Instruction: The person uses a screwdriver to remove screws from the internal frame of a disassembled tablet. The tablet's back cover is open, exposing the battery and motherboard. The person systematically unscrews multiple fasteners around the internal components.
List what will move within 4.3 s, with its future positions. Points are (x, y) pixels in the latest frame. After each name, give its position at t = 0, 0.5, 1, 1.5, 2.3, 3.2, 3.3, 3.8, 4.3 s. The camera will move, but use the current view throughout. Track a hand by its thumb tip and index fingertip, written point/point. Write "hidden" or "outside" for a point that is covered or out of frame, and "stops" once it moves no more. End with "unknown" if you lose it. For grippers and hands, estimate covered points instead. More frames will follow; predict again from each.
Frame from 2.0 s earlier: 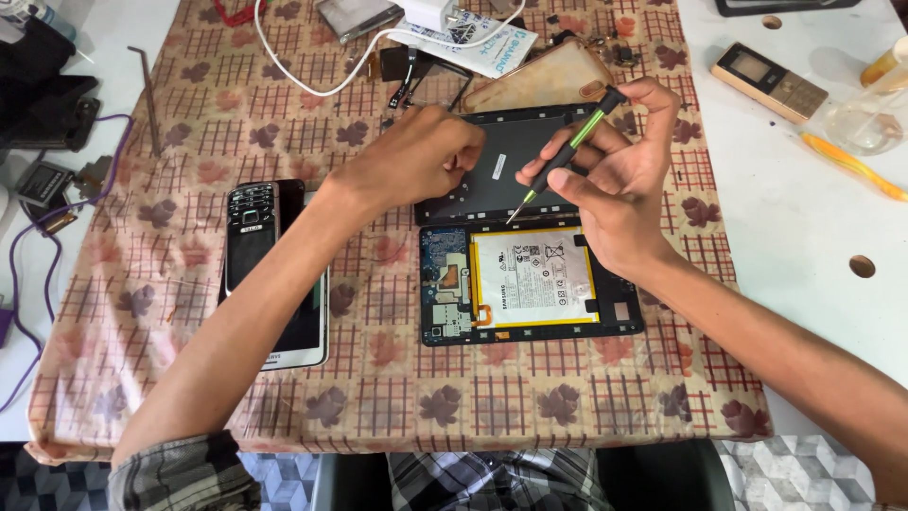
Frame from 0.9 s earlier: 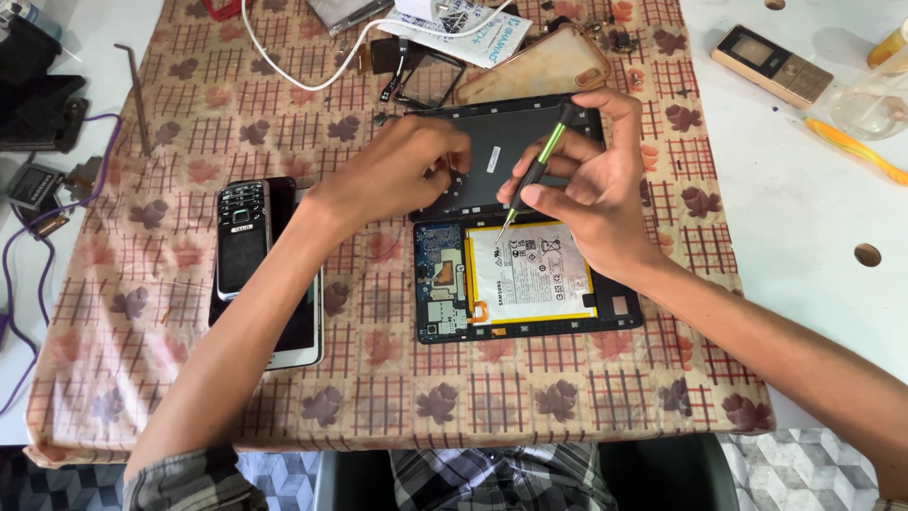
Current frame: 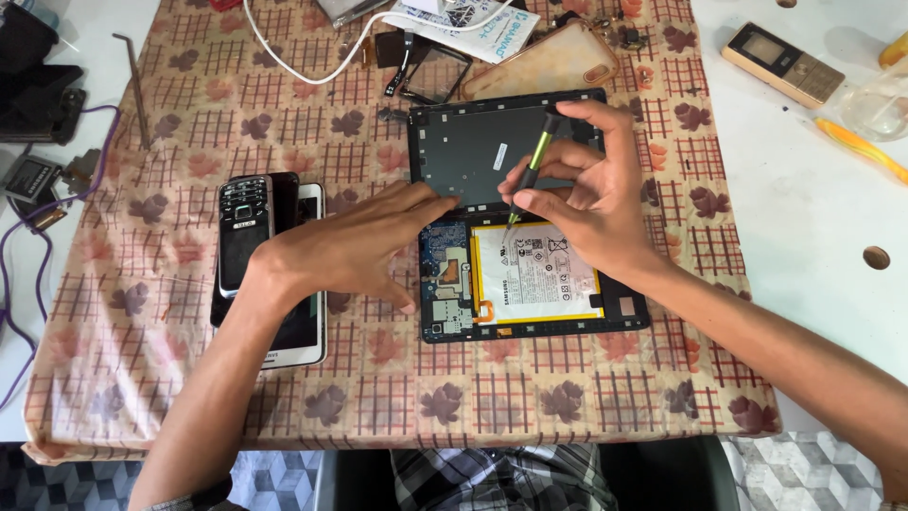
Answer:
green and black screwdriver: (533, 166) (455, 162) (437, 177) (413, 204) (423, 190) stops
left hand: (399, 314)/(455, 193) (415, 313)/(432, 184) (406, 299)/(417, 192) (409, 306)/(398, 244) (412, 303)/(414, 212) (414, 302)/(423, 199) (418, 303)/(422, 190) (414, 301)/(394, 221) (418, 298)/(421, 187)
right hand: (520, 197)/(556, 111) (447, 183)/(477, 115) (434, 198)/(453, 135) (405, 236)/(408, 177) (420, 210)/(418, 151) (408, 209)/(411, 136) (412, 202)/(409, 138) (424, 208)/(410, 143) (415, 212)/(421, 144)

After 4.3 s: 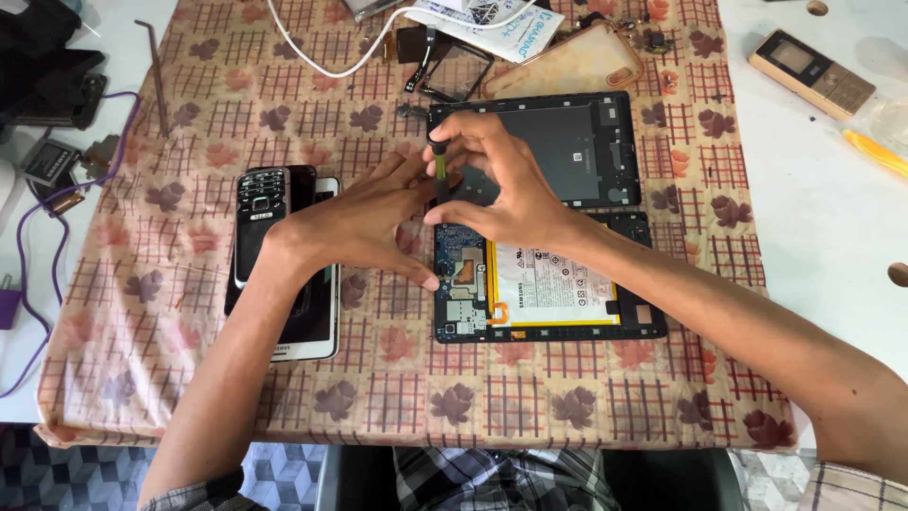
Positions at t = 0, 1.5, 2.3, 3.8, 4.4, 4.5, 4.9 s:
green and black screwdriver: (441, 177) (442, 175) (442, 171) (660, 150) (663, 158) (667, 173) (701, 216)
left hand: (430, 293)/(437, 180) (425, 293)/(423, 206) (426, 291)/(409, 220) (477, 183)/(482, 173) (478, 190)/(474, 184) (467, 229)/(473, 197) (443, 316)/(492, 215)
right hand: (432, 205)/(442, 136) (435, 194)/(442, 129) (441, 191)/(446, 124) (646, 163)/(716, 96) (654, 176)/(719, 113) (660, 186)/(724, 121) (690, 228)/(765, 170)

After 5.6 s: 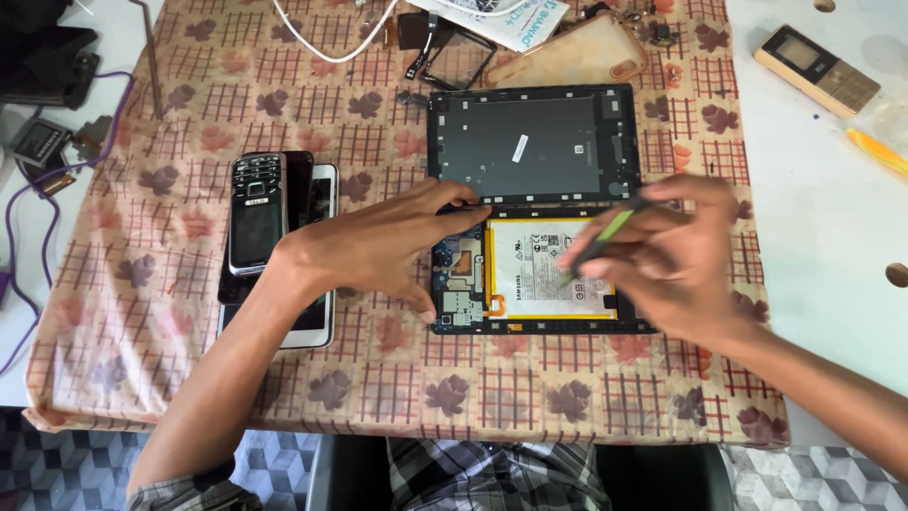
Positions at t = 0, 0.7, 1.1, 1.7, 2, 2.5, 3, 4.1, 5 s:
green and black screwdriver: (602, 240) (485, 268) (469, 279) (462, 286) (466, 276) (467, 277) (474, 273) (469, 276) (473, 268)
left hand: (420, 324)/(487, 208) (418, 315)/(483, 204) (418, 317)/(483, 209) (414, 316)/(486, 208) (415, 312)/(480, 219) (417, 319)/(486, 217) (417, 316)/(481, 223) (418, 317)/(485, 217) (417, 315)/(486, 226)
right hand: (596, 258)/(648, 191) (488, 290)/(507, 237) (475, 305)/(478, 250) (458, 324)/(450, 267) (464, 303)/(460, 247) (463, 318)/(467, 250) (469, 303)/(473, 242) (462, 307)/(461, 245) (477, 305)/(485, 242)

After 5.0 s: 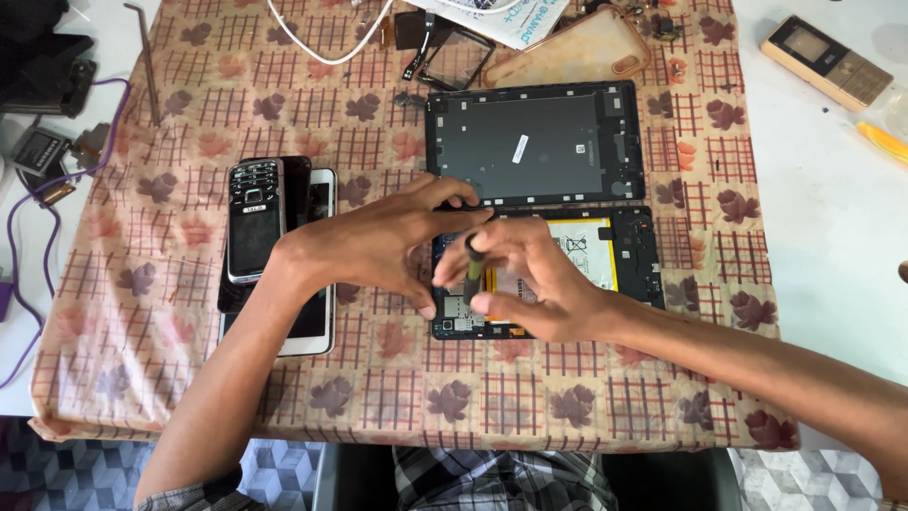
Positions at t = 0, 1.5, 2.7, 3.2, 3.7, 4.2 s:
green and black screwdriver: (472, 273) (468, 289) (476, 270) (532, 169) (537, 158) (560, 137)
left hand: (418, 320)/(487, 228) (420, 326)/(487, 219) (416, 325)/(493, 220) (469, 300)/(497, 228) (486, 242)/(484, 226) (476, 192)/(471, 187)
right hand: (478, 310)/(484, 247) (467, 323)/(463, 280) (481, 291)/(496, 244) (524, 185)/(581, 125) (531, 177)/(592, 118) (551, 158)/(627, 95)

